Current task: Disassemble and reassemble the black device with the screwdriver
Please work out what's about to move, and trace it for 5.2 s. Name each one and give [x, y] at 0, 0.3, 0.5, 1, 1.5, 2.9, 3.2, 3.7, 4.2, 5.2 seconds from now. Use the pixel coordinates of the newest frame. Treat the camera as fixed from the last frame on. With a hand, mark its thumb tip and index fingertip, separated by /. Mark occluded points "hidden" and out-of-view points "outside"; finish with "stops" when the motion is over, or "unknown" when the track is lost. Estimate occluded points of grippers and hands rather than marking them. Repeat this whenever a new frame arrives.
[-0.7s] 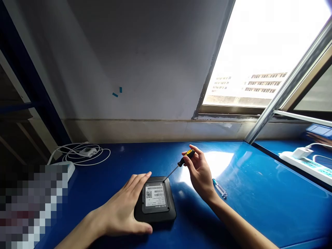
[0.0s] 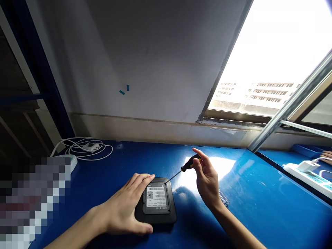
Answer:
black and yellow screwdriver: [185, 168] [184, 167] [185, 167] [184, 166] [185, 168] [182, 171] [181, 172] [180, 174] stops
black square device with white label: [157, 200] [157, 200] [157, 200] [156, 199] [156, 199] [154, 191] stops
left hand: [147, 234]/[155, 176] [147, 234]/[155, 175] [147, 234]/[155, 175] [147, 234]/[156, 176] [147, 234]/[155, 176] [148, 221]/[151, 173] stops
right hand: [194, 158]/[193, 149] [193, 158]/[193, 148] [199, 157]/[194, 147] [197, 157]/[194, 147] [193, 158]/[194, 148] [186, 162]/[189, 151] [185, 164]/[188, 152] [193, 162]/[188, 150] [190, 161]/[188, 151] [193, 162]/[188, 150]

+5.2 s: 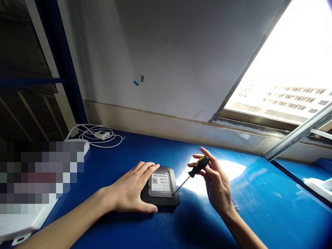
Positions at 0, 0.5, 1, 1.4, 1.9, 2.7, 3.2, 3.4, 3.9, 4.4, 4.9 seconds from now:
black and yellow screwdriver: [192, 174] [195, 173] [178, 174] [178, 175] [179, 175] [178, 175] [178, 176] [179, 177] [179, 179] [179, 176] [199, 167]
black square device with white label: [161, 185] [162, 186] [165, 190] stops
left hand: [155, 214]/[161, 167] [157, 216]/[162, 168] [159, 222]/[164, 171] stops
right hand: [207, 162]/[201, 149] [202, 161]/[202, 150] [188, 167]/[188, 153] [189, 168]/[189, 153] [196, 167]/[191, 151] [198, 167]/[189, 153] [197, 165]/[188, 159] [195, 164]/[188, 165] [198, 167]/[187, 166] [187, 168]/[190, 155] [205, 159]/[213, 152]

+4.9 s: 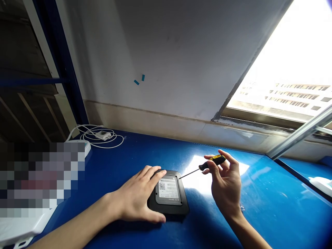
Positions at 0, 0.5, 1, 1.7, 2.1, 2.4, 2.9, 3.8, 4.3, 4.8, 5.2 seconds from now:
black and yellow screwdriver: [202, 167] [201, 167] [202, 168] [201, 168] [200, 169] [201, 168] [201, 168] [200, 167] [197, 173] [198, 175] [198, 176]
left hand: [163, 224]/[166, 173] [163, 233]/[168, 177] [163, 231]/[168, 177] [163, 232]/[167, 177] [163, 232]/[168, 177] [163, 232]/[168, 177] [163, 232]/[168, 177] [163, 234]/[168, 177] [161, 224]/[165, 172] stops
right hand: [209, 159]/[217, 152] [207, 161]/[215, 153] [211, 160]/[217, 152] [208, 161]/[213, 152] [212, 159]/[212, 150] [217, 159]/[212, 149] [219, 159]/[213, 150] [206, 159]/[212, 149] [203, 163]/[206, 152] [203, 165]/[206, 154] [210, 164]/[205, 154]

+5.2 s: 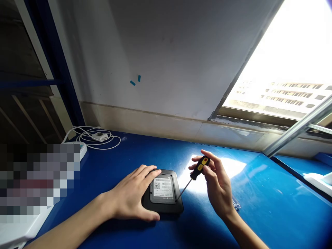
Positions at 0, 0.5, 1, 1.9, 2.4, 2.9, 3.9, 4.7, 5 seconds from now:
black and yellow screwdriver: [194, 175] [194, 177] [194, 176] [194, 176] [193, 175] [185, 177] [180, 179] stops
left hand: [157, 223]/[161, 172] [156, 223]/[161, 173] [156, 224]/[161, 174] [157, 224]/[161, 175] [157, 223]/[162, 174] [160, 226]/[163, 174] [163, 230]/[165, 177] stops
right hand: [205, 163]/[201, 153] [205, 161]/[201, 153] [200, 162]/[200, 151] [202, 161]/[201, 150] [198, 163]/[201, 150] [193, 170]/[196, 156] [189, 173]/[191, 158] [195, 168]/[190, 153] [191, 169]/[187, 156]

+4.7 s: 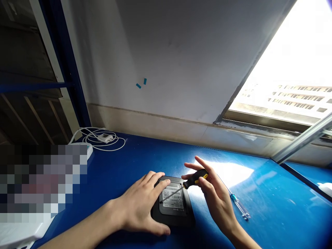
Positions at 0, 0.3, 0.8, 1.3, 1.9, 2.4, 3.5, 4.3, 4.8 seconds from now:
right hand: [202, 174]/[196, 158] [197, 174]/[194, 161] [202, 173]/[195, 166] [201, 171]/[193, 166] [202, 172]/[193, 169] stops

